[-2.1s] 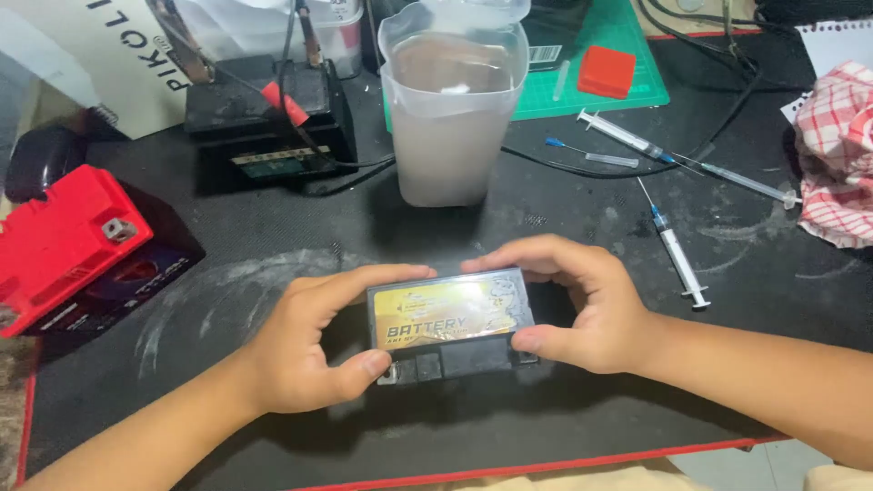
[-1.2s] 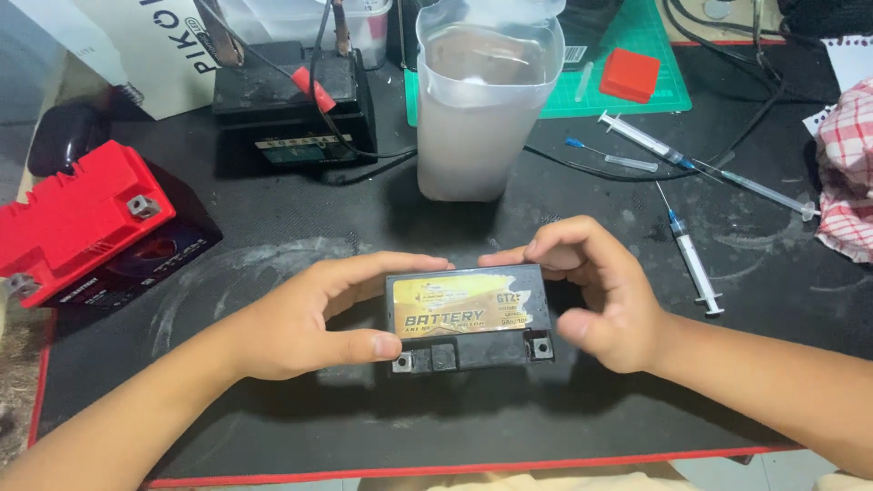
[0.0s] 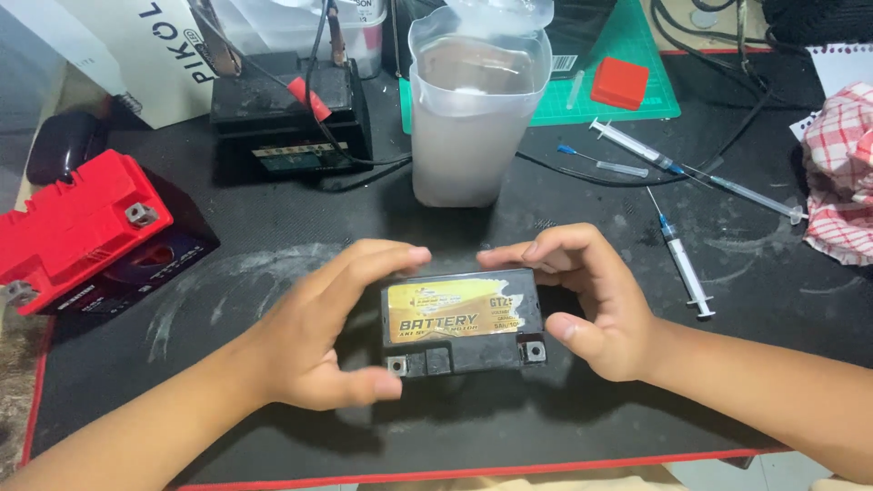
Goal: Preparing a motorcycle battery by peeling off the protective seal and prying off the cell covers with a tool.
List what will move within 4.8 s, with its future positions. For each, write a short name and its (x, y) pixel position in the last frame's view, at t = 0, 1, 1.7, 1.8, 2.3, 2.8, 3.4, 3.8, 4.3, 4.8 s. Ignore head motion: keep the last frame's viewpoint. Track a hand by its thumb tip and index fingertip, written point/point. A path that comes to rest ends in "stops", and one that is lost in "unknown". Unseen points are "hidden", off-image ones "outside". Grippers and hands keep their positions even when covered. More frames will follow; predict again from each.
left hand: (397, 383)/(418, 257) (419, 385)/(423, 297) (437, 384)/(453, 315) (437, 385)/(450, 313) (434, 384)/(448, 307) (432, 385)/(435, 300) (432, 385)/(417, 322) (439, 380)/(441, 329) (432, 386)/(391, 311) (435, 386)/(393, 316)
right hand: (551, 319)/(533, 264) (569, 410)/(509, 300) (548, 420)/(522, 324) (552, 418)/(558, 296) (528, 404)/(516, 308) (544, 376)/(506, 295) (521, 390)/(526, 282) (509, 381)/(502, 300) (512, 385)/(535, 281) (513, 384)/(535, 282)

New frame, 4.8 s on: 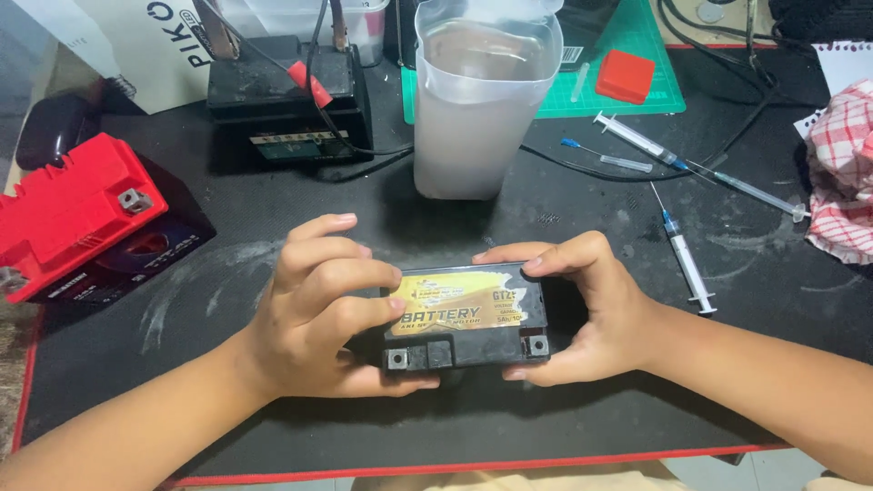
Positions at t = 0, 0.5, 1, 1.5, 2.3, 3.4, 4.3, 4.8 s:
left hand: (435, 381)/(392, 309) (439, 379)/(449, 297) (434, 385)/(437, 259) (433, 388)/(425, 241) (437, 376)/(446, 317) (436, 382)/(440, 312) (438, 384)/(411, 301) (429, 388)/(401, 336)
right hand: (513, 380)/(538, 276) (508, 375)/(505, 293) (505, 371)/(495, 268) (508, 375)/(506, 256) (510, 379)/(521, 238) (508, 378)/(504, 253) (513, 376)/(557, 292) (514, 375)/(539, 320)

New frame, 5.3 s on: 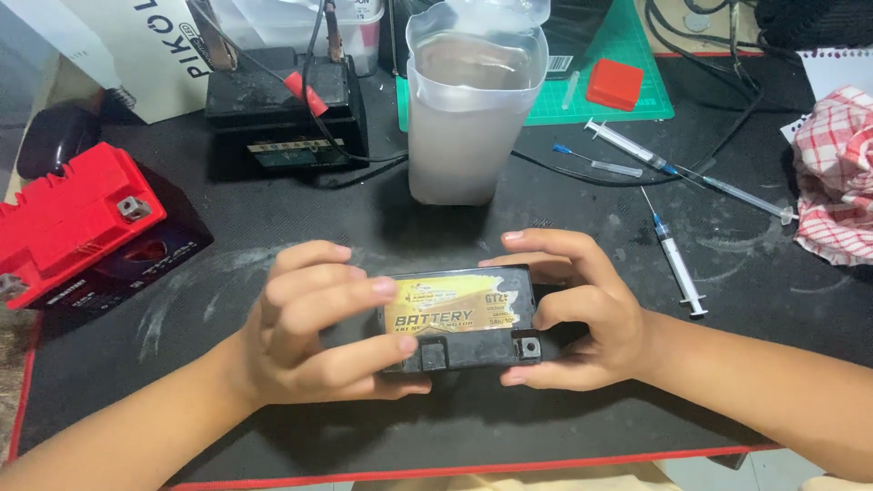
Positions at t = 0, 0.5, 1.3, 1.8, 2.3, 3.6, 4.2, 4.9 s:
small red square plastic case: (614, 85) (614, 85) (614, 85) (614, 83) (573, 237) (672, 354) (700, 378) (460, 321)
left hand: (427, 381)/(400, 338) (427, 385)/(410, 329) (427, 384)/(422, 334) (428, 374)/(424, 332) (441, 376)/(424, 333) (445, 378)/(430, 338) (437, 370)/(428, 336) (431, 397)/(414, 251)
right hand: (510, 377)/(538, 322) (511, 380)/(539, 319) (587, 307)/(547, 252) (615, 115)/(607, 64) (593, 289)/(530, 204) (687, 384)/(599, 314) (708, 428)/(615, 332) (466, 356)/(487, 309)

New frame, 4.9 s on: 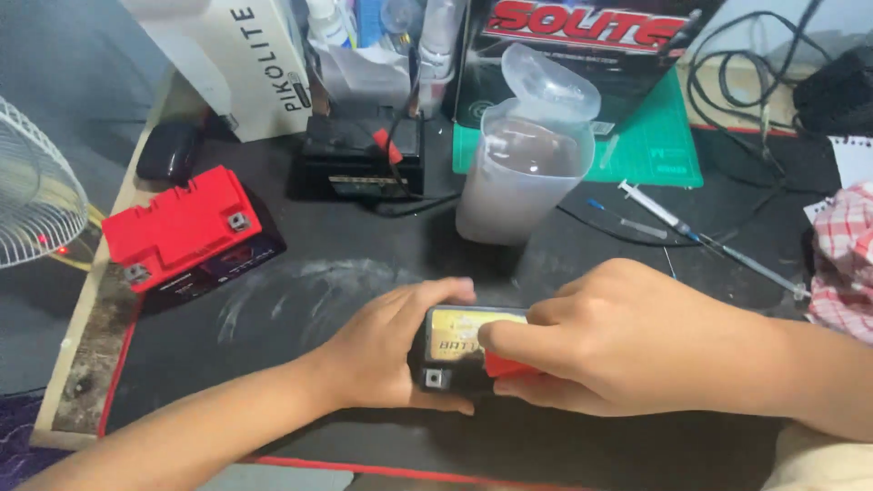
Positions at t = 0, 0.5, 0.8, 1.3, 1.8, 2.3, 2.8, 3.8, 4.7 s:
black motorcycle battery with yellow label: (488, 355) (494, 342) (487, 336) (488, 338) (481, 332) (500, 328) (506, 328) (497, 332) (490, 334)
small red square plastic case: (511, 360) (440, 289) (411, 286) (410, 287) (447, 292) (538, 293) (580, 284) (590, 304) (576, 315)
left hand: (468, 412)/(467, 289) (472, 383)/(472, 283) (429, 311)/(466, 275) (447, 333)/(471, 293) (450, 329)/(472, 286) (462, 388)/(504, 375) (479, 369)/(508, 368) (472, 381)/(493, 337) (466, 359)/(486, 338)
right hand: (505, 384)/(526, 349) (453, 314)/(448, 286) (440, 317)/(432, 287) (442, 321)/(428, 289) (462, 337)/(444, 306) (550, 331)/(528, 295) (573, 314)/(556, 284) (578, 334)/(548, 306) (550, 338)/(524, 319)

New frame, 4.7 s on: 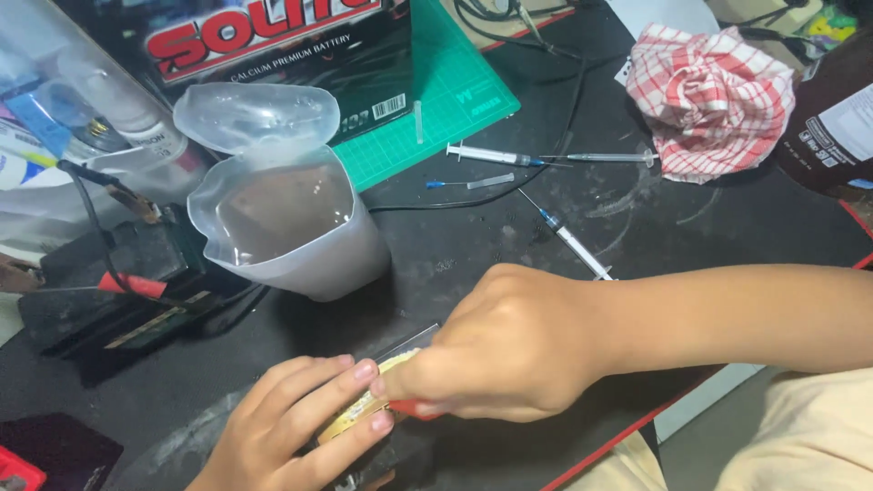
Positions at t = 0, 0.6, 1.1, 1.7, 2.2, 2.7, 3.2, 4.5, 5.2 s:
black motorcycle battery with yellow label: (389, 402) (391, 422) (384, 439) (386, 430) (391, 416) (394, 423) (391, 427) (395, 404) (392, 410)
small red square plastic case: (413, 406) (421, 393) (432, 385) (352, 394) (331, 402) (345, 409) (386, 401) (474, 101) (474, 100)
left hand: (379, 446)/(382, 417) (382, 475)/(382, 429) outside/(362, 446) (380, 487)/outside (377, 479)/outside (378, 481)/outside (392, 487)/(347, 449) (405, 459)/(347, 392) (403, 464)/(344, 394)
right hand: (432, 399)/(395, 393) (427, 396)/(405, 376) (434, 389)/(389, 379) (350, 394)/(310, 392) (328, 393)/(279, 393) (343, 409)/(306, 404) (386, 401)/(348, 397) (505, 154)/(471, 87) (522, 155)/(486, 97)

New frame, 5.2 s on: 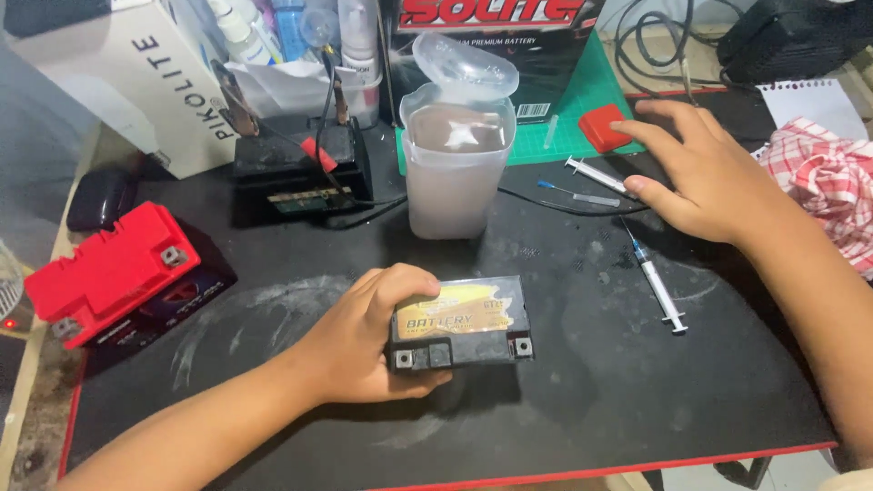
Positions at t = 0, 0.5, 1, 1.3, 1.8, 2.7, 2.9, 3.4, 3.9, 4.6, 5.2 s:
right hand: (634, 181)/(620, 124) (619, 215)/(607, 175) (572, 332)/(559, 293) (562, 355)/(538, 318) (543, 356)/(529, 310) (520, 374)/(522, 306) (518, 373)/(520, 304) (508, 376)/(508, 303) (509, 376)/(503, 300) (511, 383)/(503, 303) (508, 379)/(509, 305)

